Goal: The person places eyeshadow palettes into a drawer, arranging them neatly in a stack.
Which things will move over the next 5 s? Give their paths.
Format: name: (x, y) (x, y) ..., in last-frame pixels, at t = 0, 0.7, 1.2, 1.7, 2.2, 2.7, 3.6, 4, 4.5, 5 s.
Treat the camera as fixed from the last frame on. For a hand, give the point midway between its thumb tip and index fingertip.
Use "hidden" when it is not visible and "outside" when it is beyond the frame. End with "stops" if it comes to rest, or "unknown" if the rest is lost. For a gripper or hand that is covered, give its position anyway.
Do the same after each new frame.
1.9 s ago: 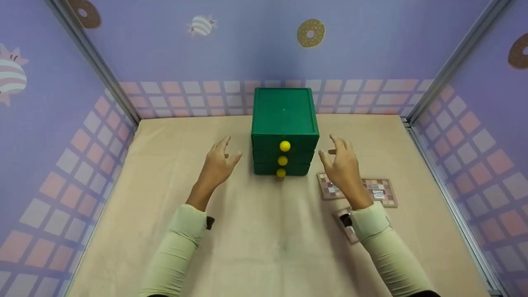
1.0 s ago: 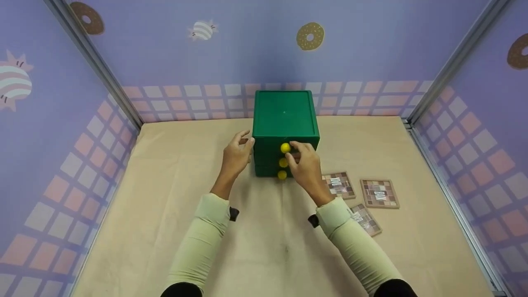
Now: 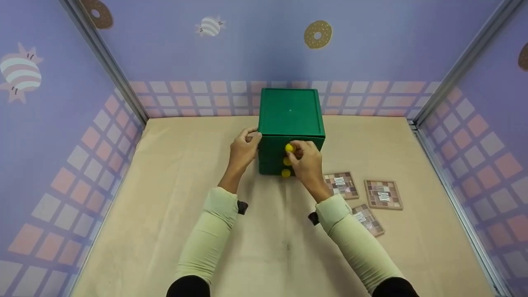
green drawer with yellow knob: (290, 144) (291, 158) (293, 172) (294, 185) stops
square eyeshadow palette: (364, 222) (364, 222) (364, 222) (364, 222) (364, 222) (364, 222) (360, 222) (358, 221) (360, 199) (357, 167)
right hand: (286, 146) (288, 162) (290, 176) (296, 186) (343, 184) (350, 209) (354, 225) (353, 224) (355, 201) (352, 170)

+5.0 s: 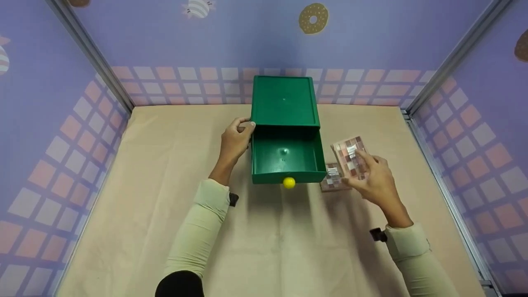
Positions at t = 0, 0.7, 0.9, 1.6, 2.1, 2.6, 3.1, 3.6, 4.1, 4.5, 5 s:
square eyeshadow palette: (352, 158) (312, 136) (299, 142) (288, 154) (284, 155) (285, 159) stops
right hand: (347, 161) (312, 145) (302, 151) (287, 155) (288, 154) (309, 127) (328, 133) (331, 151) (330, 167) (328, 176) (326, 179)

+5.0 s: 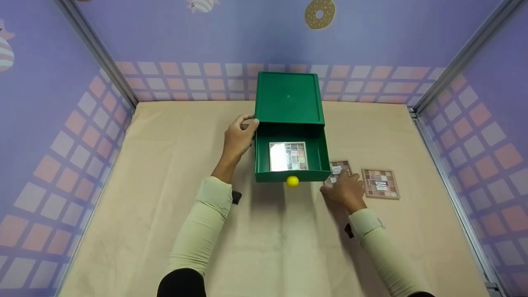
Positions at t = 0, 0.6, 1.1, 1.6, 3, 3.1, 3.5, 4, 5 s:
square eyeshadow palette: (338, 175) (339, 175) (341, 171) (352, 143) (297, 143) (294, 146) (290, 151) stops
right hand: (330, 177) (332, 176) (332, 168) (348, 143) (301, 148) (299, 150) (294, 153) (299, 138) (348, 142)

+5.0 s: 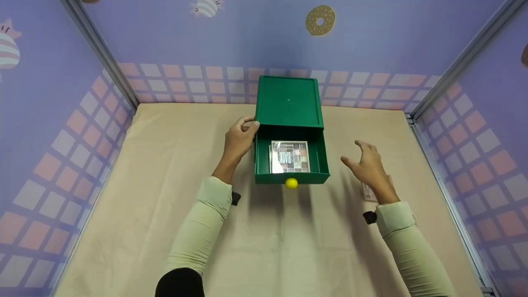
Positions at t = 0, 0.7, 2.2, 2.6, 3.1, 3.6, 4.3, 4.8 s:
square eyeshadow palette: (379, 188) (379, 188) (378, 187) (378, 184) (371, 169) (359, 145) (318, 137) (296, 148)
right hand: (346, 146) (363, 170) (372, 186) (372, 182) (367, 170) (356, 150) (321, 145) (301, 151)

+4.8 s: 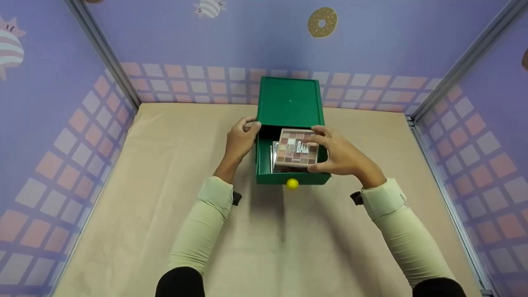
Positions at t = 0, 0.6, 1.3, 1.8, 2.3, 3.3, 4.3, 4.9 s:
green drawer with yellow knob: (293, 177) (293, 177) (293, 177) (293, 177) (292, 177) (290, 161) (290, 138) (290, 134)
right hand: (302, 152) (297, 150) (296, 155) (287, 179) (285, 182) (283, 165) (284, 138) (283, 135)

